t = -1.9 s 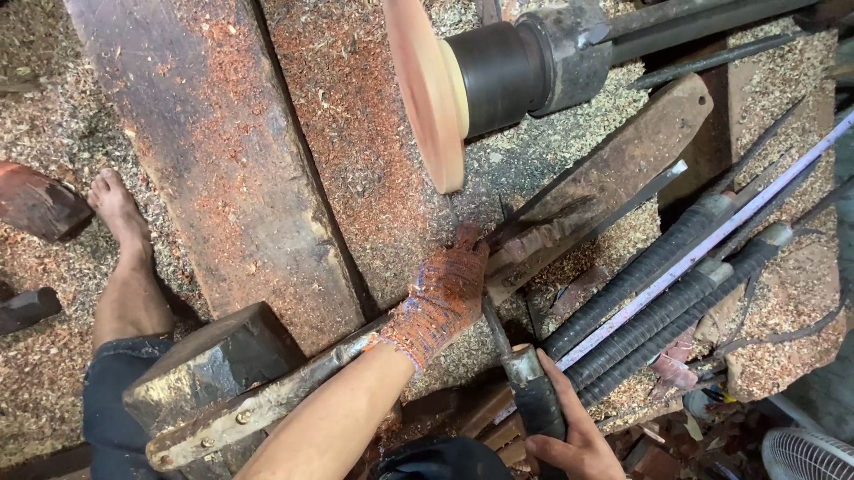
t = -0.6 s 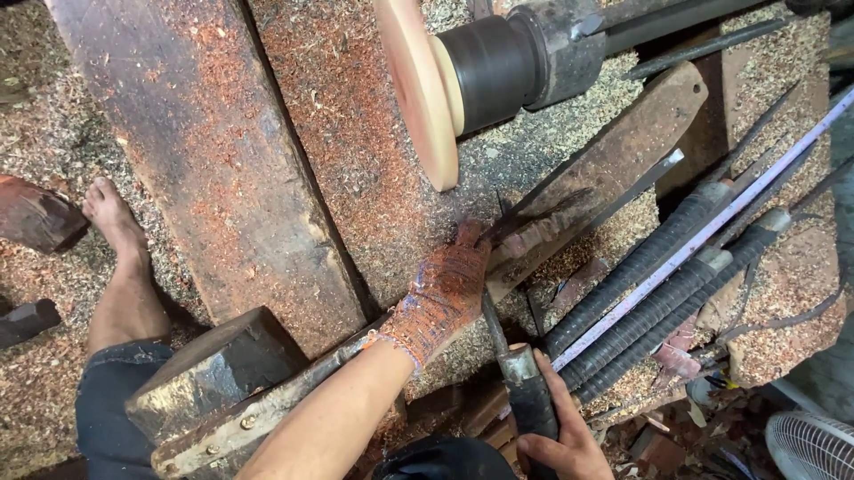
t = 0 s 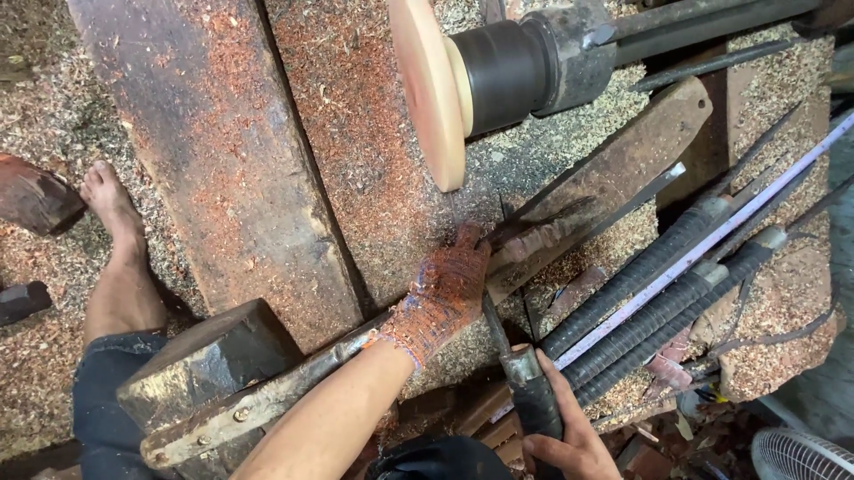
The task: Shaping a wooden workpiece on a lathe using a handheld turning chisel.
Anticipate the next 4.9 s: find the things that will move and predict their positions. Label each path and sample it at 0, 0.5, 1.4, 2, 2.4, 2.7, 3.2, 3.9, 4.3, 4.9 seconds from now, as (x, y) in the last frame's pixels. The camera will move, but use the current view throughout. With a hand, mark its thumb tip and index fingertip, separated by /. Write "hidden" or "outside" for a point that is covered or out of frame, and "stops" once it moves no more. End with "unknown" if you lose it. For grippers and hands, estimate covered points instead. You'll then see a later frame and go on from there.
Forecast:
turning chisel with black wrapped handle: (522, 365) (527, 366) (510, 367) (502, 335) (497, 333) (492, 335) (489, 335) (489, 335) (494, 334) (500, 335)
left hand: (481, 273)/(481, 248) (479, 288)/(485, 224) (450, 193)/(474, 131) (464, 243)/(470, 231) (465, 242)/(468, 225) (459, 249)/(464, 227) (470, 254)/(468, 225) (471, 245)/(473, 223) (465, 249)/(470, 227) (467, 250)/(469, 231)
right hand: (525, 447)/(535, 351) (562, 416)/(546, 368) (538, 418)/(521, 363) (529, 430)/(518, 330) (520, 427)/(513, 332) (511, 428)/(505, 333) (501, 426)/(505, 332) (502, 429)/(505, 332) (510, 427)/(510, 329) (521, 425)/(520, 332)

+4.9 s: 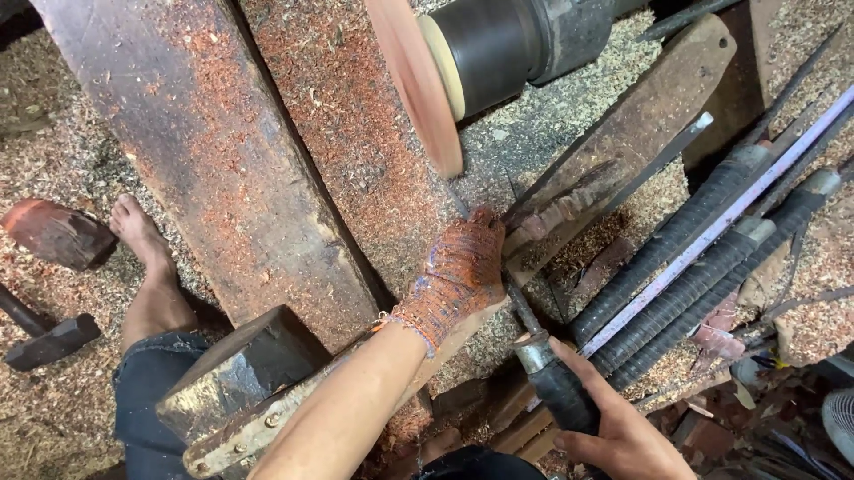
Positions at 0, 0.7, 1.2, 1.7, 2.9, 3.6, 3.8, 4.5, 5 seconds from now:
turning chisel with black wrapped handle: (534, 353) (527, 352) (526, 352) (528, 355) (525, 351) (525, 351) (525, 348) (517, 388) (521, 391)
left hand: (490, 267)/(490, 246) (500, 264)/(499, 239) (491, 267)/(493, 242) (485, 277)/(487, 244) (492, 274)/(489, 243) (496, 277)/(495, 243) (494, 270)/(494, 244) (399, 88)/outside (405, 101)/outside
right hand: (565, 446)/(554, 346) (549, 449)/(542, 345) (554, 450)/(544, 347) (554, 447)/(545, 348) (550, 446)/(541, 345) (544, 443)/(542, 341) (543, 443)/(542, 339) (526, 452)/(529, 387) (527, 459)/(530, 384)

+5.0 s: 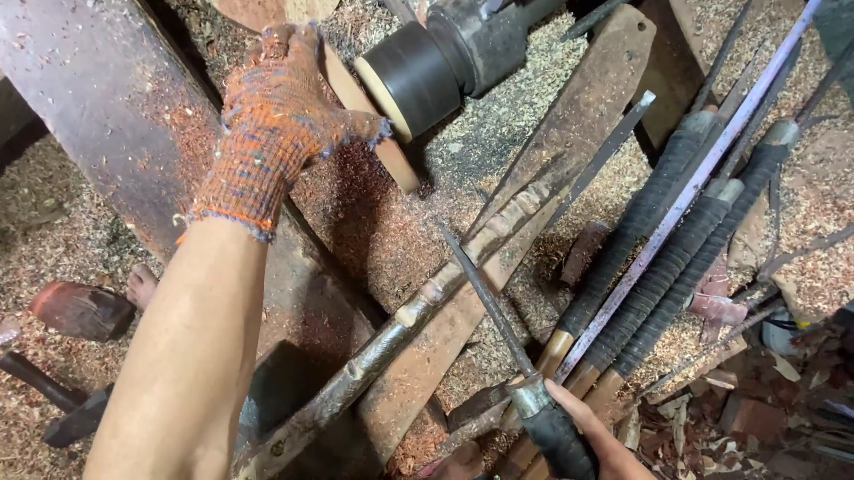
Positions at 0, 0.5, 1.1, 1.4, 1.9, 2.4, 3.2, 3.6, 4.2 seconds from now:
turning chisel with black wrapped handle: (530, 396) (527, 358) (528, 359) (525, 360) (524, 358) (520, 354) (522, 355) (525, 359) (527, 361)
left hand: (380, 131)/(303, 26) (492, 285)/(468, 256) (477, 286)/(468, 259) (472, 285)/(469, 260) (477, 281)/(474, 256) (487, 276)/(473, 254) (471, 280)/(469, 259) (473, 285)/(465, 264) (480, 288)/(471, 265)
right hand: (543, 464)/(538, 387) (580, 450)/(539, 349) (573, 449)/(538, 349) (564, 450)/(536, 352) (560, 448)/(537, 352) (551, 447)/(533, 346) (560, 445)/(534, 348) (563, 445)/(539, 353) (559, 448)/(541, 353)

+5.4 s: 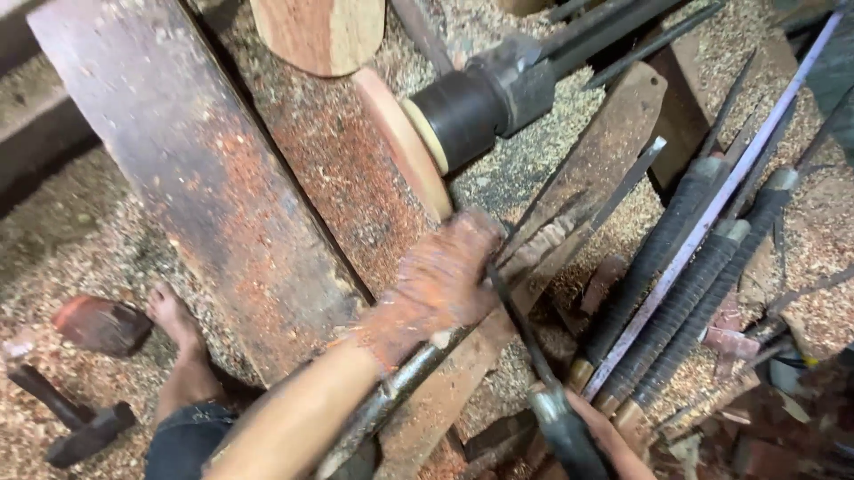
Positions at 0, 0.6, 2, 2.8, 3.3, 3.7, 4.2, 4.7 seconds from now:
turning chisel with black wrapped handle: (550, 404) (622, 437) outside (731, 258) (712, 206) (639, 176) (578, 141) (604, 146)
notched wooden tool rest with block base: (407, 377) (407, 377) (470, 381) (415, 367) (396, 374) outside stops
bunch of long black-handled chisels: (670, 288) (670, 288) (670, 288) (670, 288) (670, 288) (670, 288) (513, 318) (522, 304)
left hand: (484, 286)/(488, 219) (405, 161)/(347, 90) (435, 368)/(410, 373) (400, 378)/(398, 354) (406, 353)/(404, 342) (417, 445)/(405, 422) outside (398, 340)/(373, 342)
right hand: (588, 413)/(558, 395) (639, 469)/(640, 436) outside (827, 332)/(732, 249) (767, 249)/(698, 189) (690, 194)/(622, 151) (635, 149)/(555, 125) (660, 168)/(582, 128)

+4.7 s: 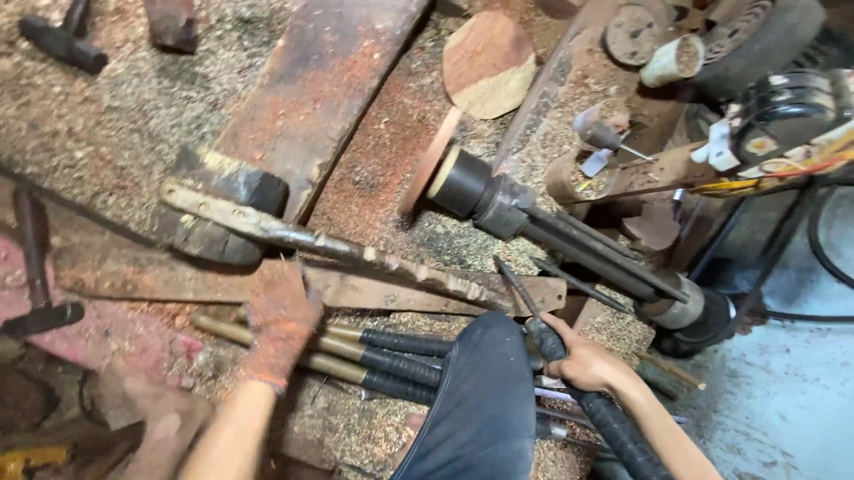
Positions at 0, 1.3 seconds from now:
turning chisel with black wrapped handle: (544, 336) (609, 394)
notched wooden tool rest with block base: (314, 241) (402, 331)
left hand: (321, 296)/(305, 278) (378, 383)/(373, 375)
right hand: (558, 376)/(543, 316) (626, 431)/(621, 392)

